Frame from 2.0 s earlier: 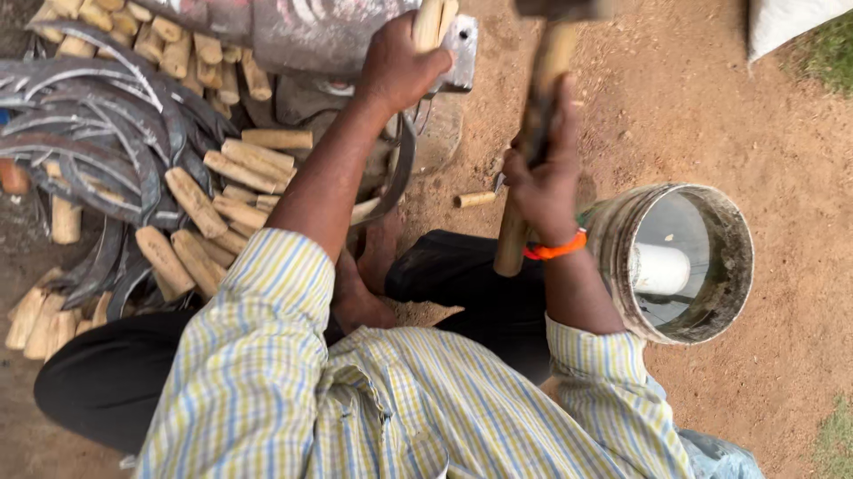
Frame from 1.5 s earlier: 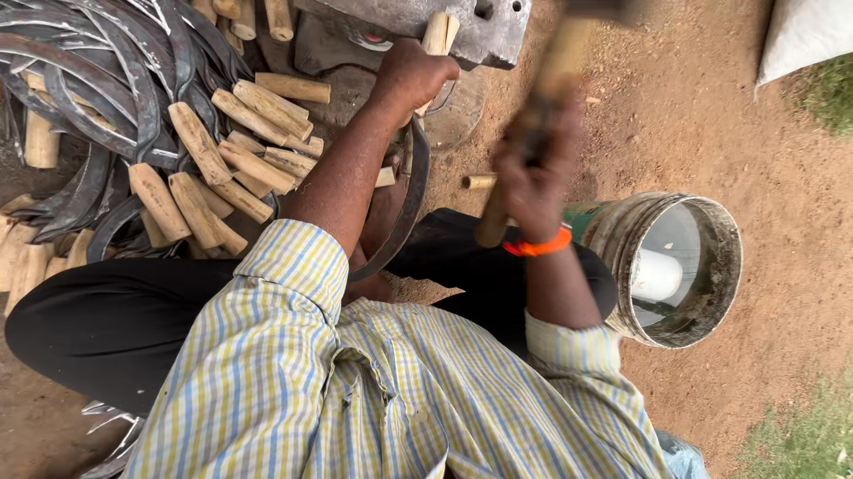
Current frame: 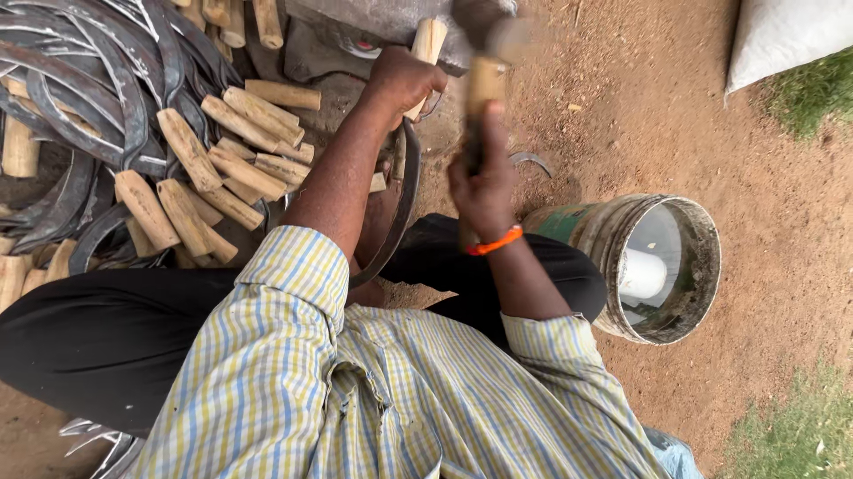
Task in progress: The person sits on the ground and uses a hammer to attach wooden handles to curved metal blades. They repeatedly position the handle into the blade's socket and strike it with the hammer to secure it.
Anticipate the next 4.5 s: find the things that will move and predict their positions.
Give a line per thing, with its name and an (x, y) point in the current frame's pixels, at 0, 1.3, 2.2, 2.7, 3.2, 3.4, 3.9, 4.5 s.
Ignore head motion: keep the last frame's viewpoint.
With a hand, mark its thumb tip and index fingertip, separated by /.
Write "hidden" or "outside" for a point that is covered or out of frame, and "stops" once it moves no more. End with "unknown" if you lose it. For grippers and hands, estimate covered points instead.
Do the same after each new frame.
wooden-handled hammer: (485, 104) (462, 104) (485, 102) (469, 111) (468, 105) (464, 106) (461, 101) (526, 89)
curved sickle with pale wooden handle: (409, 126) (405, 120) (414, 124) (391, 120) (354, 124) (364, 137) (355, 136) (364, 50)
left hand: (437, 88)/(428, 82) (439, 87)/(426, 75) (446, 88)/(431, 85) (434, 84)/(424, 75) (362, 105)/(405, 100) (369, 140)/(413, 123) (354, 127)/(398, 126) outside
right hand: (468, 160)/(500, 102) (455, 163)/(483, 105) (465, 167)/(502, 108) (450, 165)/(486, 103) (451, 154)/(489, 87) (452, 154)/(483, 88) (451, 152)/(478, 87) (505, 171)/(559, 91)

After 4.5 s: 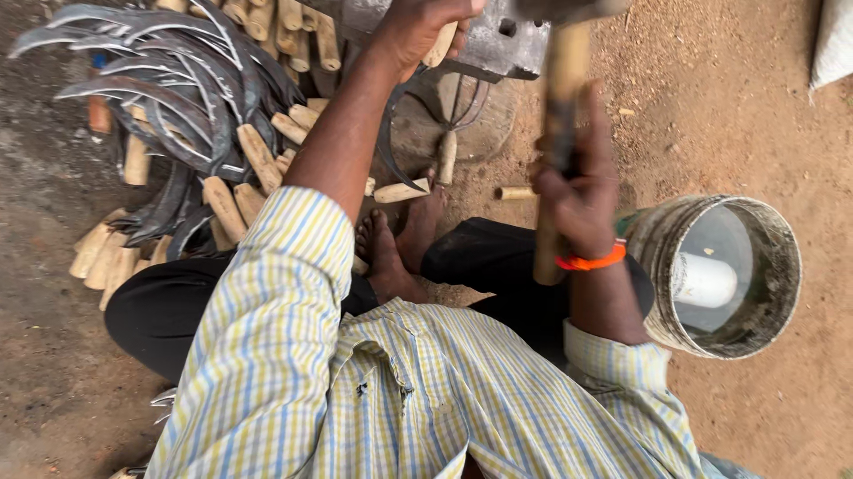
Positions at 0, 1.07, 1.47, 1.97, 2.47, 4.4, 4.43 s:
wooden-handled hammer: (564, 93) (684, 68) (540, 60) (555, 56) (524, 81) (493, 57) (491, 54)
curved sickle with pale wooden handle: (413, 69) (466, 41) (461, 26) (453, 7) (422, 81) hidden hidden
left hand: (480, 11)/(474, 16) (490, 34)/(481, 4) (484, 26)/(478, 8) (481, 15)/outside (468, 61)/(459, 34) (284, 41)/outside (290, 64)/(291, 7)
right hand: (545, 173)/(598, 93) (631, 129)/(765, 29) (553, 125)/(589, 19) (537, 114)/(585, 22) (509, 141)/(546, 68) (480, 133)/(502, 57) (480, 133)/(501, 58)

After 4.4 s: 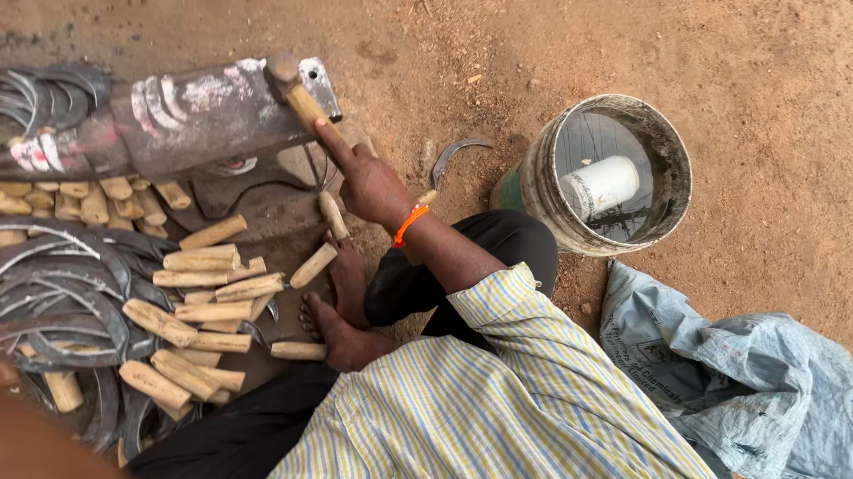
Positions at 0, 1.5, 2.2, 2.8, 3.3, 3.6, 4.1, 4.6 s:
wooden-handled hammer: (315, 120) (401, 87) (355, 128) (374, 113) (381, 104) (354, 119) (354, 131) (359, 134)
curved sickle with pale wooden handle: hidden (279, 186) (291, 180) (291, 172) (288, 162) (287, 154) (291, 174) (292, 178)
left hand: (100, 257)/(83, 206) (293, 223)/(309, 212) (302, 211)/(317, 207) (300, 204)/(314, 202) (301, 192)/(312, 191) (303, 180)/(313, 178) (302, 205)/(314, 202) (303, 208)/(315, 205)
right hand: (353, 184)/(323, 119) (405, 145)/(415, 79) (388, 159)/(353, 89) (408, 158)/(377, 81) (417, 165)/(384, 79) (387, 161)/(347, 96) (393, 153)/(359, 83) (392, 174)/(345, 105)

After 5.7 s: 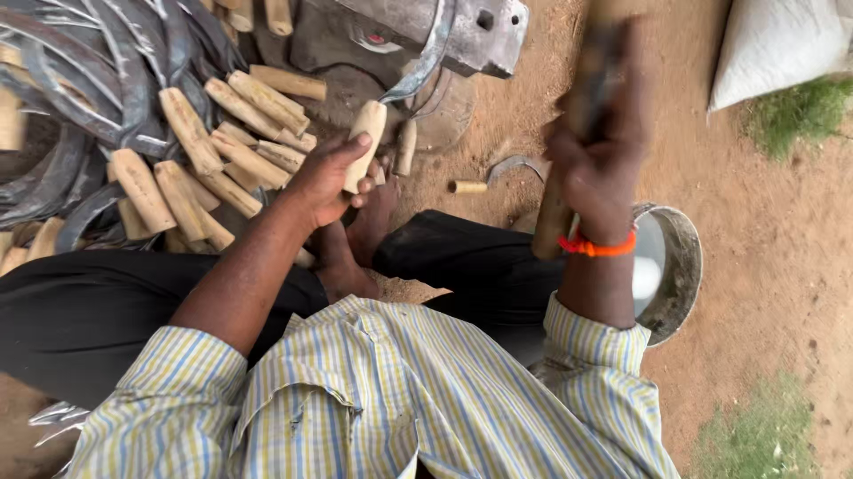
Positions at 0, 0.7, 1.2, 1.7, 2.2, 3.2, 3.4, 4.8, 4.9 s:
wooden-handled hammer: (593, 77) (552, 52) (508, 54) (604, 78) (617, 68) (644, 55) (482, 63) (508, 52) (562, 48)
curved sickle with pale wooden handle: (384, 101) (391, 104) (400, 75) (368, 57) (375, 66) (408, 49) (409, 46) (368, 65) (355, 64)
left hand: (368, 136)/(377, 138) (373, 138)/(383, 137) (385, 110)/(389, 106) (296, 100)/(336, 74) (311, 113)/(348, 83) (344, 91)/(381, 65) (344, 85)/(383, 59) (318, 127)/(342, 88) (305, 137)/(327, 95)
right hand: (564, 136)/(627, 58) (530, 104)/(546, 26) (519, 124)/(513, 41) (548, 160)/(623, 102) (564, 121)/(657, 50) (567, 122)/(659, 69) (490, 127)/(495, 36) (500, 118)/(524, 25) (536, 110)/(590, 25)

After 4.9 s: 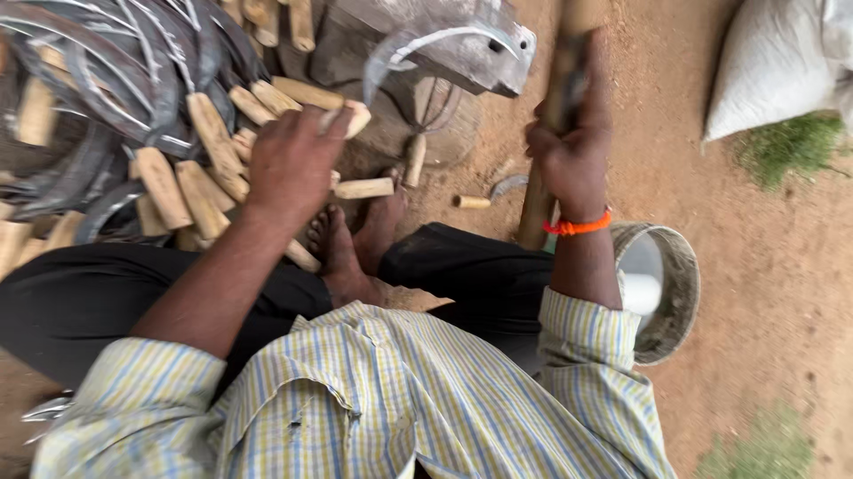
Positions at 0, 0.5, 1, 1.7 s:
wooden-handled hammer: (568, 73) (558, 70) (535, 69) (502, 92)
curved sickle with pale wooden handle: (372, 80) (343, 92) (320, 90) (365, 68)
left hand: (320, 146)/(344, 108) (300, 154)/(320, 114) (280, 160)/(299, 121) (352, 113)/(348, 98)
right hand: (541, 130)/(594, 53) (527, 119)/(578, 42) (521, 132)/(553, 51) (499, 161)/(525, 81)

